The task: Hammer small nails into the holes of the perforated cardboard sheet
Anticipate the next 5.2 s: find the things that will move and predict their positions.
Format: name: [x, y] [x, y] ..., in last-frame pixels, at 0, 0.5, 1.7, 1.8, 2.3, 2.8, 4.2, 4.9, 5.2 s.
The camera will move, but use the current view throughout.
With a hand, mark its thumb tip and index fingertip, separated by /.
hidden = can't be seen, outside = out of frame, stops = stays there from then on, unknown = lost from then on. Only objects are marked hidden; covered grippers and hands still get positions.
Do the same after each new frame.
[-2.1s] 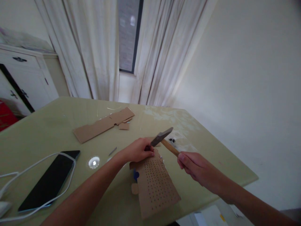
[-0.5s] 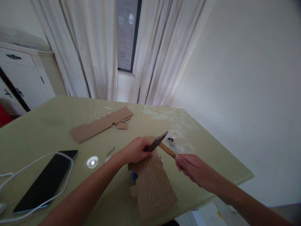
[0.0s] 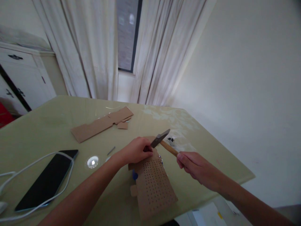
hammer with wooden handle: [169, 148] [171, 146] [169, 147] [168, 147] [165, 151] [191, 127] [186, 134] [183, 132] [182, 132]
small metal nail: hidden hidden hidden hidden hidden hidden hidden [135, 129] [153, 148]
left hand: [152, 154]/[150, 155] [152, 155]/[150, 155] [152, 156]/[151, 154] [153, 158]/[152, 154] [155, 165]/[153, 153] [145, 145]/[145, 139] [114, 145]/[111, 147] [134, 130]/[133, 130] [153, 143]/[153, 146]
right hand: [176, 153]/[182, 169] [177, 152]/[184, 169] [176, 153]/[182, 169] [175, 154]/[181, 170] [173, 155]/[179, 172] [191, 135]/[184, 146] [183, 136]/[175, 143] [181, 137]/[173, 143] [181, 136]/[173, 143]

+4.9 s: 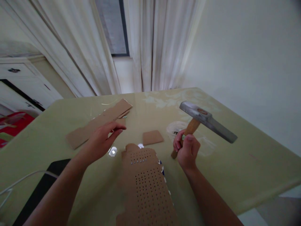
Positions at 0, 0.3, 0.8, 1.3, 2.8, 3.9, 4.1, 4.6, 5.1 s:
hammer with wooden handle: [192, 127] [191, 126] [192, 126] [191, 126] [187, 126] [172, 123] [164, 126] [178, 134] [176, 152]
small metal nail: [125, 129] [147, 154] [148, 156] [148, 156] [148, 156] [148, 154] stops
left hand: [123, 131]/[125, 130] [146, 149]/[147, 151] [146, 152]/[149, 155] [146, 152]/[149, 155] [146, 152]/[150, 155] [149, 155]/[149, 157] stops
right hand: [189, 134]/[178, 143] [188, 133]/[178, 142] [189, 133]/[178, 142] [188, 133]/[177, 142] [185, 134]/[175, 142] [173, 131]/[169, 141] [164, 133]/[165, 140] [181, 147]/[181, 157] [185, 170]/[194, 181]

